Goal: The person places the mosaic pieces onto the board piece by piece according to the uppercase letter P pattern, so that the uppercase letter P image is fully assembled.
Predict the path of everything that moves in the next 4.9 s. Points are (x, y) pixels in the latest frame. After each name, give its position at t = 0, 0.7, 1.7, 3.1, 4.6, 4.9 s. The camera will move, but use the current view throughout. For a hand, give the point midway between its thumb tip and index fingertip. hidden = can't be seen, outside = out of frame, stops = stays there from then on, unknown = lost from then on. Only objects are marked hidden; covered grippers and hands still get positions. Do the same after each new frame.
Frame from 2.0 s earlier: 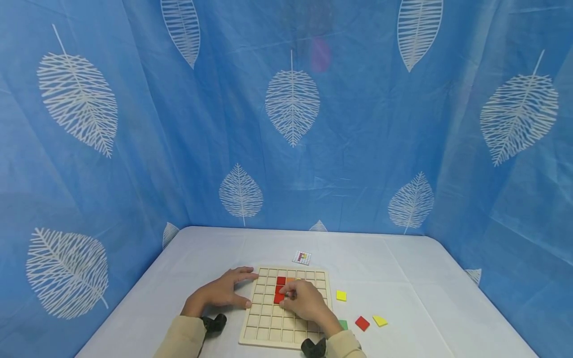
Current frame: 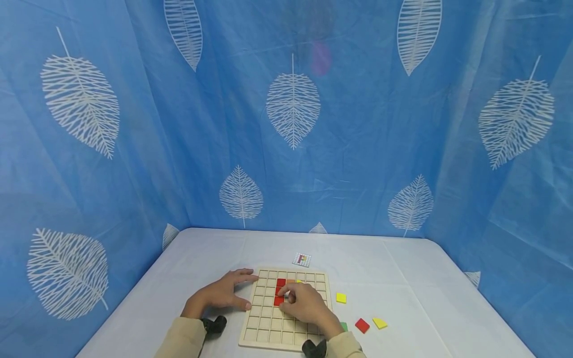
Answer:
right hand: (280, 304) (282, 295) (309, 283) (356, 289) (364, 323) (365, 326)

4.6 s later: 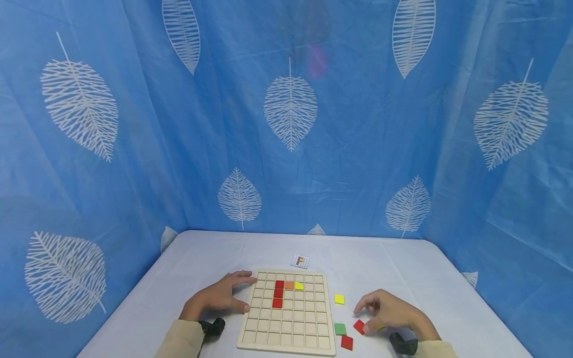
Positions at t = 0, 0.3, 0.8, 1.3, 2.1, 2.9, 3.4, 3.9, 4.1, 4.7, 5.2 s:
red square tile: (360, 326) (360, 326) (360, 327) (360, 327) (360, 326) (353, 313) (336, 297) (320, 286) (311, 285) (289, 280) (282, 287)
right hand: (362, 324) (363, 327) (364, 330) (364, 330) (364, 329) (356, 316) (340, 302) (322, 292) (314, 291) (290, 285) (283, 291)

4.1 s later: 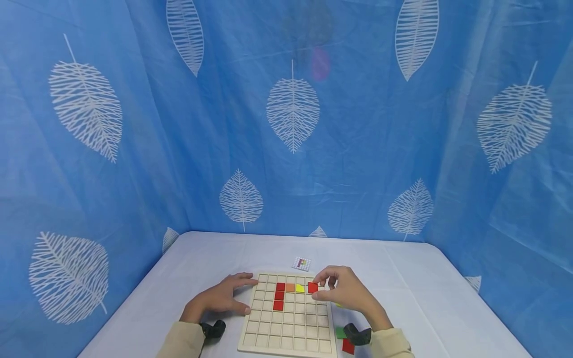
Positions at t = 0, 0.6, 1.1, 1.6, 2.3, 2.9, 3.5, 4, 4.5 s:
red square tile: (312, 287) (291, 282) (284, 289) (280, 298) (279, 310) (278, 314) stops
right hand: (315, 293) (292, 287) (285, 293) (280, 302) (279, 315) (279, 319) stops

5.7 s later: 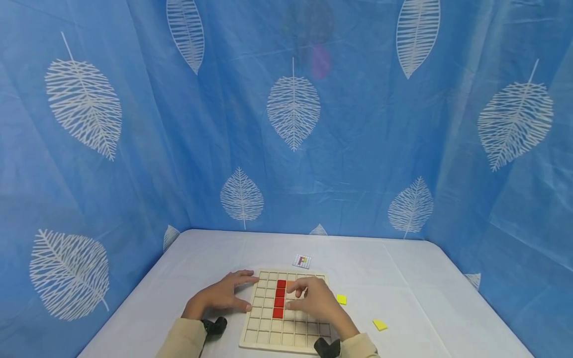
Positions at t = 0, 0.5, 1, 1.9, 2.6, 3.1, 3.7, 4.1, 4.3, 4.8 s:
red square tile: (351, 342) (351, 342) (351, 342) (351, 342) (351, 342) (348, 342) (348, 343) (342, 335) (339, 328) (313, 302)
right hand: (287, 302) (301, 279) (322, 275) (341, 312) (351, 349) (352, 350) (350, 352) (344, 343) (340, 335) (312, 308)

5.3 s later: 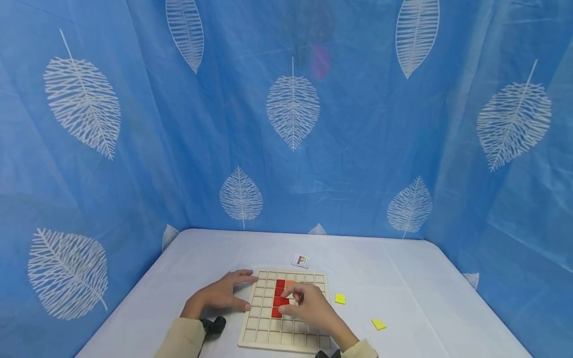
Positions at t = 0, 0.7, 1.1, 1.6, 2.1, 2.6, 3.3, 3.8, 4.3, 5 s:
red square tile: (284, 301) (276, 316) (276, 321) stops
right hand: (282, 305) (273, 322) (272, 327) (271, 329) (273, 324) (290, 306) (332, 289) (341, 306) (343, 324) (344, 333)

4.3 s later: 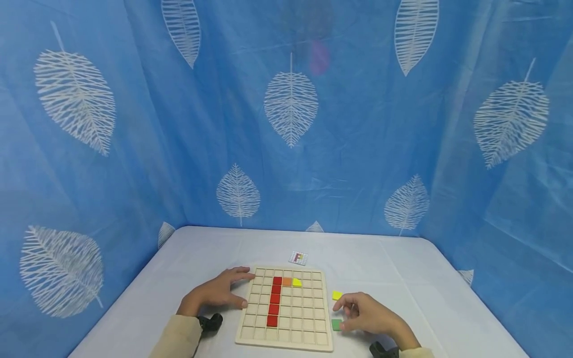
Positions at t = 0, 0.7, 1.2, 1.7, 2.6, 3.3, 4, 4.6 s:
green square tile: (337, 324) (337, 324) (337, 325) (338, 325) (320, 295) (291, 275) (285, 293) (285, 300)
right hand: (340, 322) (341, 330) (341, 330) (340, 329) (323, 297) (293, 279) (287, 296) (286, 303)

